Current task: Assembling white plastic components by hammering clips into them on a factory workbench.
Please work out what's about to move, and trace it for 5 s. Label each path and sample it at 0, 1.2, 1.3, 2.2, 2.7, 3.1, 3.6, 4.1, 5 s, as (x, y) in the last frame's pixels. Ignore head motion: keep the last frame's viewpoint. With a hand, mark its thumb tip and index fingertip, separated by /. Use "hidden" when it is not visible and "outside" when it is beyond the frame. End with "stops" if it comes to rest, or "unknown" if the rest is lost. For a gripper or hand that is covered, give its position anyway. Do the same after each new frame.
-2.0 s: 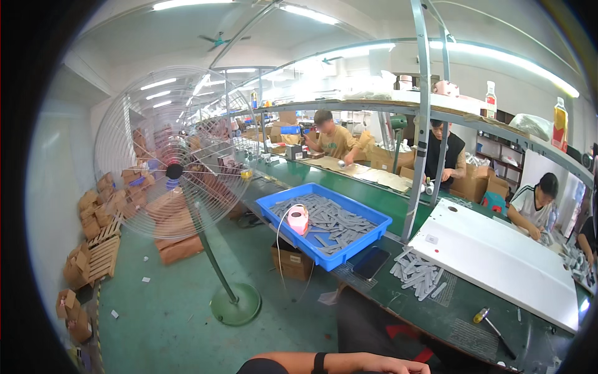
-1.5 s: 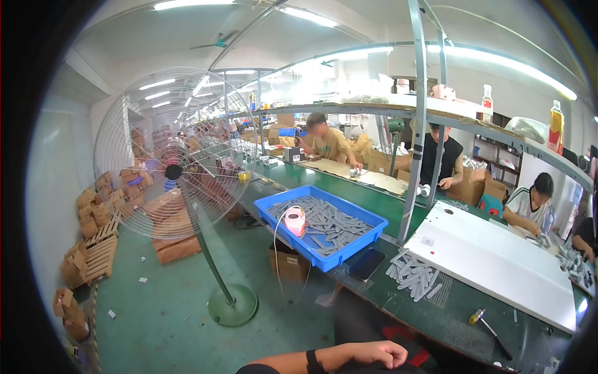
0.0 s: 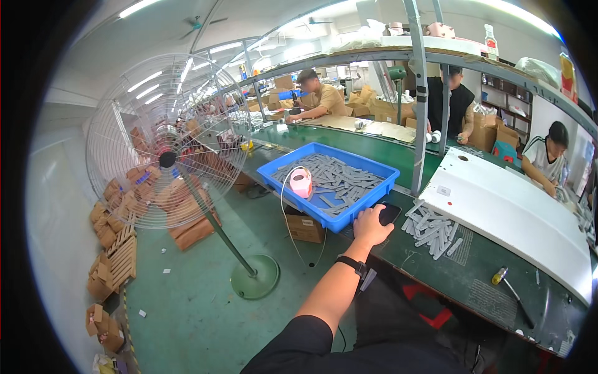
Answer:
left hand: (390, 226)/(382, 208) (390, 226)/(380, 208) (390, 226)/(380, 208) (378, 224)/(370, 211) (375, 223)/(368, 213) (375, 221)/(369, 214) (375, 220)/(369, 217) (373, 219)/(367, 217) (379, 219)/(372, 218)
right hand: outside outside outside outside outside outside outside (465, 354)/(469, 355) (454, 369)/(457, 361)

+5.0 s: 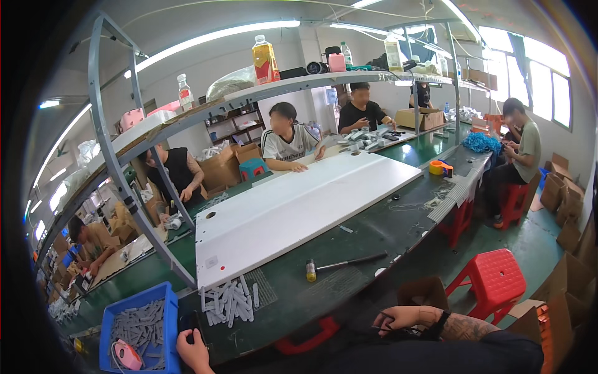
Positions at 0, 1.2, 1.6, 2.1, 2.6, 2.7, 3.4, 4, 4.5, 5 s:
left hand: (194, 330)/(191, 334) (193, 330)/(193, 336) (195, 335)/(194, 340) (198, 326)/(198, 332) (199, 337)/(201, 343) (196, 328)/(198, 333) (191, 335)/(194, 342) outside outside outside
right hand: (381, 334)/(375, 327) (388, 322)/(394, 329) (395, 321)/(394, 324) (387, 315)/(386, 316) (206, 334)/(207, 335) (199, 328)/(200, 330) (281, 324)/(285, 322) (407, 360)/(409, 363) (408, 368)/(411, 370) outside

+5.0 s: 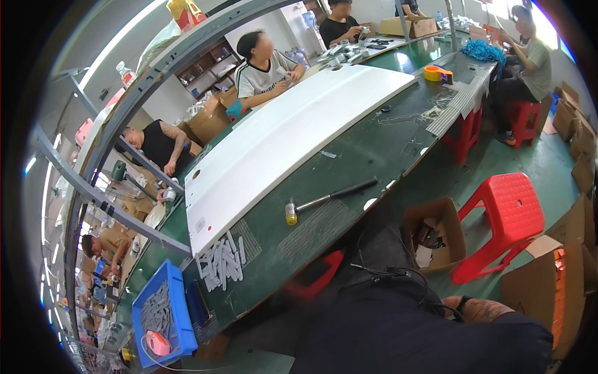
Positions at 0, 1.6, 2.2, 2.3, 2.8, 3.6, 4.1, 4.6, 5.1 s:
white plastic handheld fan body: hidden hidden hidden (210, 189) (210, 189) (210, 189) (210, 189) (222, 189) (222, 175)
left hand: (314, 348)/(314, 352) (274, 350)/(274, 352) (284, 326)/(274, 323) (284, 325)/(275, 322) (278, 324)/(270, 322) (278, 326)/(271, 325) (195, 231)/(196, 231) (210, 200)/(213, 181) (223, 191)/(215, 156)
right hand: (430, 323)/(435, 323) (394, 242)/(406, 241) (372, 259)/(369, 234) (376, 259)/(374, 233) (368, 257)/(364, 235) (370, 258)/(366, 235) (303, 247)/(284, 232) (256, 173)/(253, 169) (233, 164)/(240, 147)

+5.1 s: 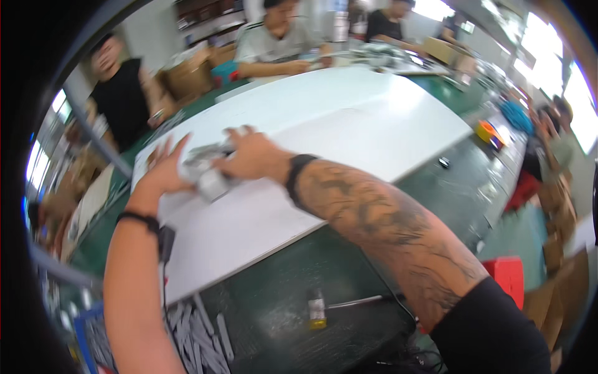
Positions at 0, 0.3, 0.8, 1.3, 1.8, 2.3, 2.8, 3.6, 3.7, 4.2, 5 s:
mallet with yellow tip: (355, 302) (355, 302) (355, 302) (355, 302) (371, 272) (401, 237) (406, 243) stops
white plastic handheld fan body: (192, 168) (228, 150) (240, 178) (227, 216) (281, 334) (284, 293) (276, 288) (275, 296) stops
white plastic handheld fan body: (213, 157) (226, 168) (250, 195) (244, 236) (298, 355) (306, 314) (302, 308) (299, 316) stops
white plastic handheld fan body: (209, 181) (221, 187) (263, 213) (262, 265) outside (327, 343) (319, 336) stops
left hand: (189, 197)/(188, 137) (231, 207)/(208, 154) (251, 229)/(236, 188) (239, 267)/(218, 240) (276, 371)/(265, 345) (294, 333)/(274, 304) (300, 328)/(274, 300) (180, 324)/(166, 314) (182, 325)/(167, 315) (192, 311)/(172, 294) (136, 325)/(135, 325)
right hand: (214, 165)/(230, 136) (228, 147)/(241, 130) (233, 177)/(240, 151) (339, 292)/(315, 248) (408, 263)/(404, 251) (440, 232)/(442, 219) (345, 350)/(316, 320) (427, 239)/(430, 211) (427, 239)/(430, 215) (422, 245)/(426, 232) (425, 245)/(431, 233)

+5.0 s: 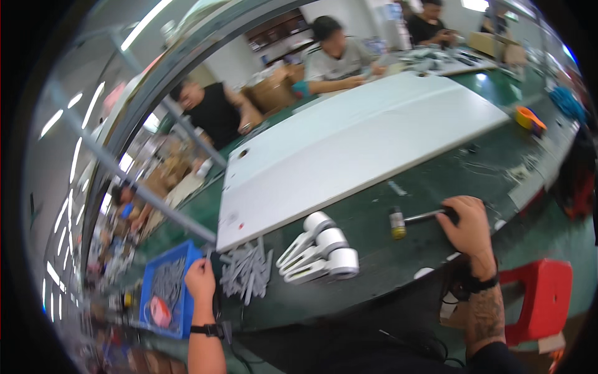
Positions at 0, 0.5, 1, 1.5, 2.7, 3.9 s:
mallet with yellow tip: (423, 216) (423, 216) (434, 197) (398, 236) (346, 265) (322, 274)
gray plastic clip strip: (206, 256) (287, 262) (313, 262) (310, 264) (312, 276) (304, 281)
left hand: (205, 263)/(203, 265) (296, 271)/(292, 256) (317, 265)/(317, 260) (311, 270)/(311, 261) (323, 278)/(316, 273) (308, 290)/(297, 280)
right hand: (441, 215)/(447, 204) (446, 211)/(451, 197) (455, 209)/(463, 205) (430, 263)/(425, 246) (398, 286)/(369, 265) (376, 288)/(343, 268)

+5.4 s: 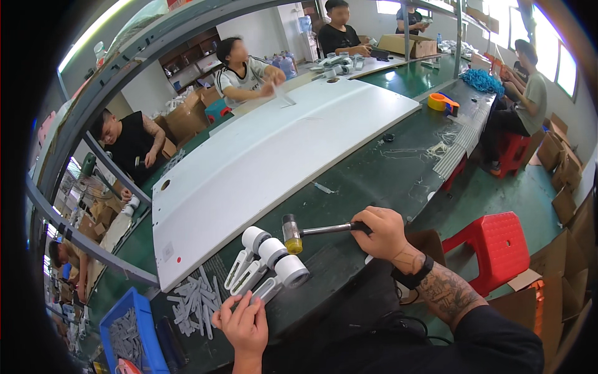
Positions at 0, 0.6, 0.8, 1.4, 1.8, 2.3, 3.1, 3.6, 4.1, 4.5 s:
mallet with yellow tip: (325, 229) (332, 244) (325, 250) (319, 253) (319, 254) (319, 254) (321, 254) (325, 254) (326, 241) (280, 250)
gray plastic clip strip: hidden hidden hidden hidden (189, 282) (186, 288) (213, 285) (236, 279) (250, 271) (255, 272)
left hand: (260, 306)/(257, 303) (188, 285)/(185, 285) (202, 277)/(192, 285) (206, 288)/(200, 290) (188, 281)/(186, 278) (184, 296)/(175, 293) (222, 277)/(222, 275) (241, 277)/(240, 271) (251, 272)/(250, 266) (257, 276)/(253, 268)
right hand: (356, 229)/(358, 224) (359, 228)/(359, 227) (358, 237)/(353, 233) (343, 236)/(352, 234) (344, 237)/(351, 235) (345, 237)/(351, 234) (348, 238)/(352, 236) (356, 233)/(357, 232) (354, 234)/(354, 228) (318, 254)/(293, 235)

